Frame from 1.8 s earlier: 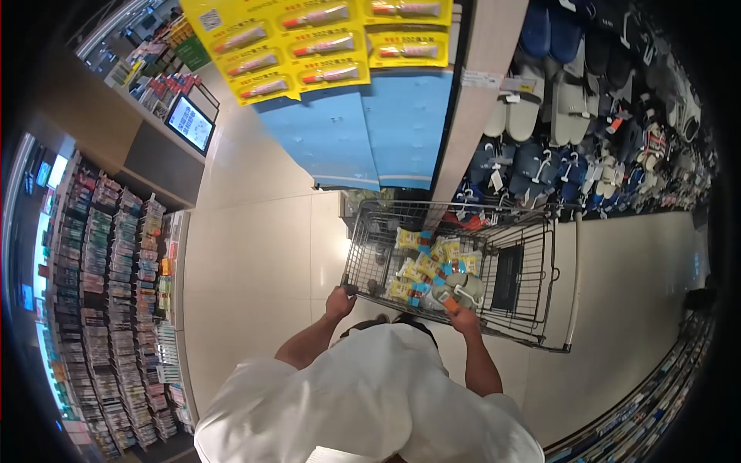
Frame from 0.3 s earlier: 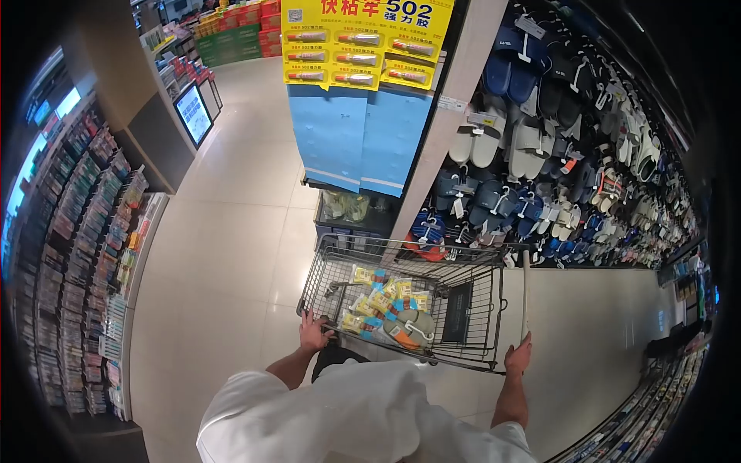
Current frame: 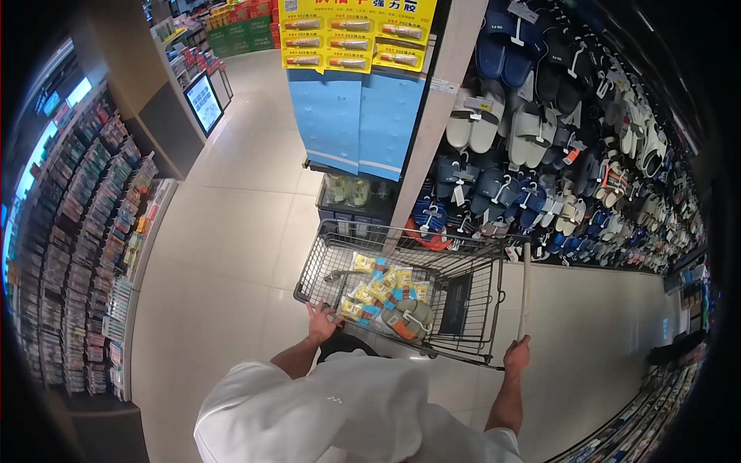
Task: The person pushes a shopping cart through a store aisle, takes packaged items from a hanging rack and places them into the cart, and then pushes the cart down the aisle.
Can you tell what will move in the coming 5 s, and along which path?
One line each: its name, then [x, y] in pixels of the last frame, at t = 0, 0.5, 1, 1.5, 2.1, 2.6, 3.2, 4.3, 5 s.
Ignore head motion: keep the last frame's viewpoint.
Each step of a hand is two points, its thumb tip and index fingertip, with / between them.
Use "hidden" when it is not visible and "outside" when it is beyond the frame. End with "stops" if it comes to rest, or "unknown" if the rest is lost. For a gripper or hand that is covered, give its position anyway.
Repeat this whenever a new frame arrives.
metal wire shopping cart: [408, 294] [420, 311] [436, 323] [440, 315] [452, 304] [477, 325] [493, 305] [528, 299] [567, 301]
left hand: [343, 320]/[335, 312] [355, 330]/[347, 321] [359, 315]/[354, 309] [348, 290]/[337, 290] [346, 286]/[339, 285] [348, 297]/[338, 294] [366, 296]/[357, 295] [414, 289]/[400, 285] [481, 304]/[467, 296]
right hand: [516, 343]/[523, 340] [519, 371]/[526, 372] [523, 385]/[527, 388] [528, 378]/[532, 380] [538, 360]/[541, 366] [550, 364]/[550, 367] [566, 341]/[568, 344] [590, 335]/[591, 338] [613, 327]/[615, 331]

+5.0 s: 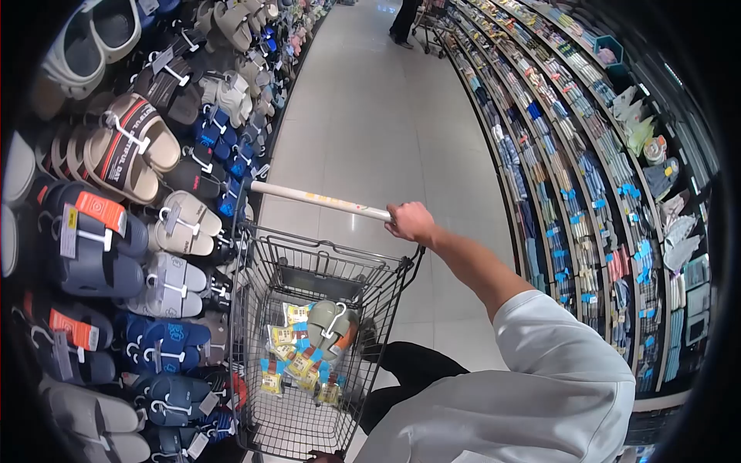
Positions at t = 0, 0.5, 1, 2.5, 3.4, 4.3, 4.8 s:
metal wire shopping cart: [315, 324] [324, 275] [332, 233] [334, 173] [337, 141] [335, 142] [340, 125]
left hand: [314, 443]/[306, 456] [330, 415]/[315, 425] [329, 383]/[325, 401] [336, 321]/[328, 335] [316, 271]/[319, 287] [330, 259]/[335, 273] [320, 250]/[321, 271]
right hand: [390, 223]/[397, 216] [396, 174]/[403, 169] [398, 142]/[404, 138] [402, 101]/[409, 103] [406, 85]/[411, 85] [402, 75]/[407, 75] [406, 71]/[409, 72]

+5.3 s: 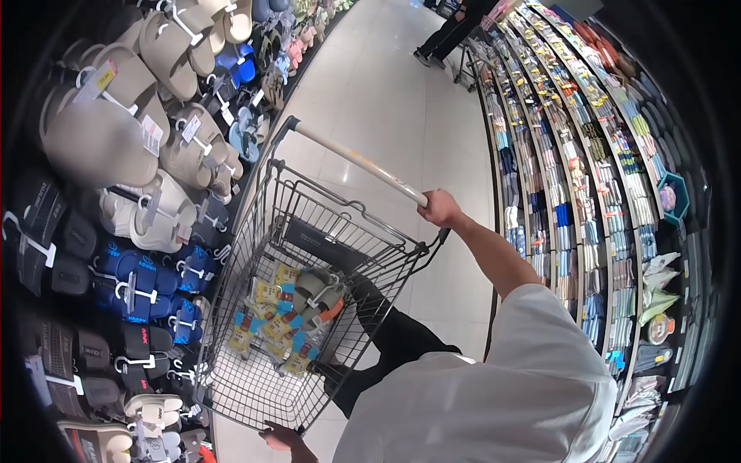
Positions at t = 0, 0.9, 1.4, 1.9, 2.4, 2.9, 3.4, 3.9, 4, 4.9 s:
metal wire shopping cart: [301, 289] [315, 270] [326, 226] [333, 189] [339, 154] [342, 124] [332, 115] [337, 110] [339, 108] [352, 97]
left hand: [264, 422]/[265, 430] [275, 417]/[277, 428] [288, 393]/[291, 405] [370, 268]/[358, 275] [392, 228]/[368, 239] [399, 162]/[379, 154] [385, 143]/[377, 146] [382, 137]/[375, 137] [382, 136]/[375, 134] [404, 122]/[388, 130]
right hand: [423, 208]/[425, 206] [425, 178]/[425, 176] [414, 137]/[419, 133] [446, 189]/[449, 183] [478, 279]/[480, 283] [473, 213]/[473, 215] [478, 212]/[478, 215] [475, 210]/[473, 214] [480, 198]/[478, 201] [457, 144]/[456, 150]

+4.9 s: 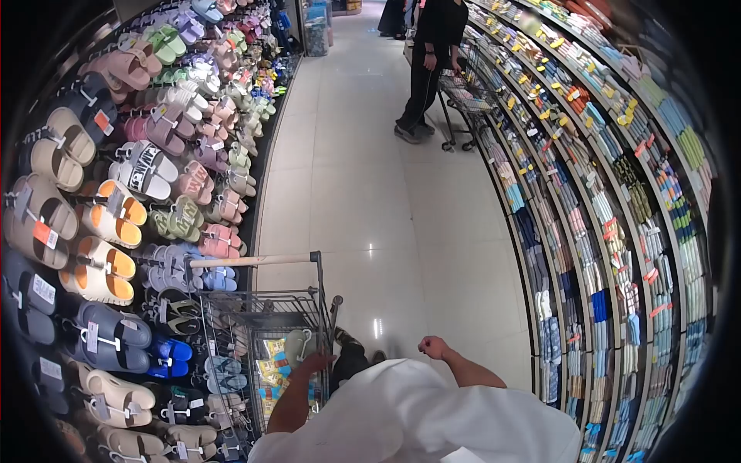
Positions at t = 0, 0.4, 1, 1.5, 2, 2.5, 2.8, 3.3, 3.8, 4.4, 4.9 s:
metal wire shopping cart: [269, 345] [280, 333] [266, 307] [278, 265] [290, 231] [285, 217] [287, 215] [280, 206] [280, 197] [271, 187] [277, 176]
left hand: [337, 357]/[325, 358] [343, 341]/[328, 343] [336, 312]/[328, 323] [331, 280]/[324, 282] [327, 303]/[321, 311] [309, 329]/[304, 341] [294, 340]/[291, 366] [281, 321]/[287, 330] [280, 309]/[287, 315] [271, 285]/[269, 297] [272, 284]/[271, 296]
right hand: [419, 346]/[420, 348] [369, 260]/[375, 251] [322, 219]/[325, 213] [320, 189]/[325, 186] [326, 160]/[328, 158] [323, 145]/[330, 142] [330, 138]/[337, 136] [324, 129]/[333, 127] [326, 117]/[333, 116] [322, 111]/[327, 110] [324, 107]/[328, 107]

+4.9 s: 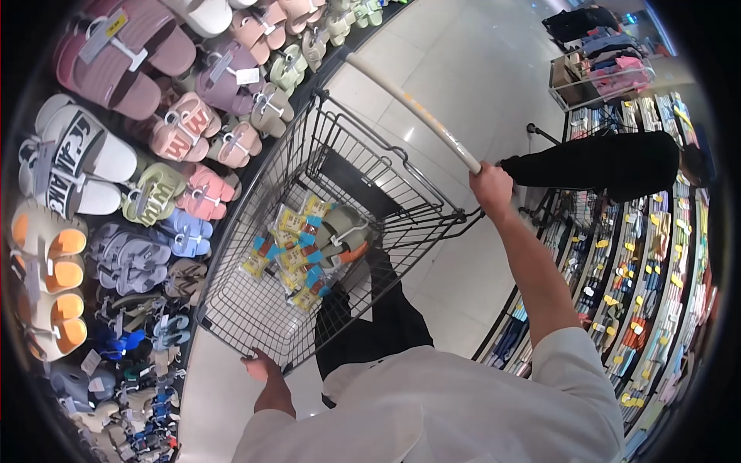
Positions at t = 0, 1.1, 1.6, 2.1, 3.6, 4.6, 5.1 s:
metal wire shopping cart: [324, 226] [339, 177] [372, 136] [412, 124] [453, 95] [438, 59] [415, 40]
left hand: [254, 348]/[248, 358] [263, 316]/[259, 327] [283, 271]/[277, 283] [303, 228]/[294, 239] [322, 168]/[311, 174] [332, 143]/[323, 151] [332, 123]/[325, 130]
right hand: [477, 170]/[482, 174] [483, 119]/[487, 123] [502, 93]/[506, 97] [535, 114]/[540, 119] [547, 102]/[551, 107] [520, 54]/[523, 58] [497, 29]/[501, 33]

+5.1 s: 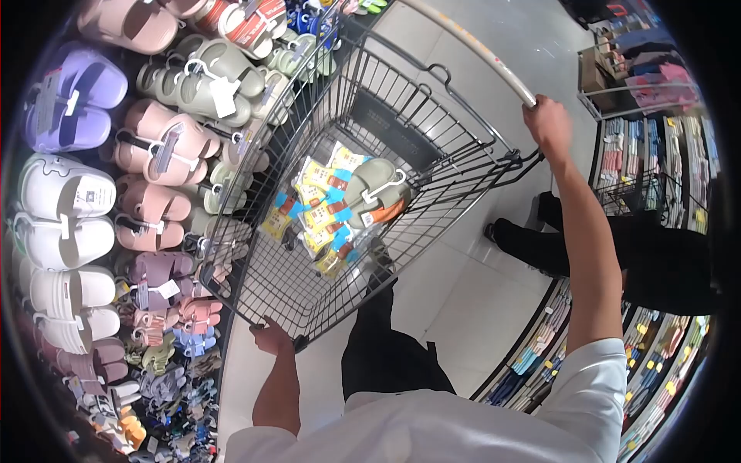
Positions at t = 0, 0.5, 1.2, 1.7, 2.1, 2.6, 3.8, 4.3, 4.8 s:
metal wire shopping cart: [347, 185] [388, 160] [437, 176] [435, 165] [436, 162] [417, 154] [446, 170] [513, 159] [481, 157]
left hand: [265, 317]/[261, 326] [274, 297]/[264, 308] [411, 231]/[393, 218] [437, 217]/[422, 205] [441, 216]/[429, 205] [441, 220]/[432, 212] [425, 252]/[421, 250] unknown
right hand: [529, 104]/[536, 108] [537, 73]/[537, 76] [571, 104]/[566, 104] [570, 101]/[569, 104] [570, 103]/[568, 104] [563, 100]/[565, 102] [562, 80]/[558, 83] [558, 73]/[556, 73] [553, 70]/[549, 71]

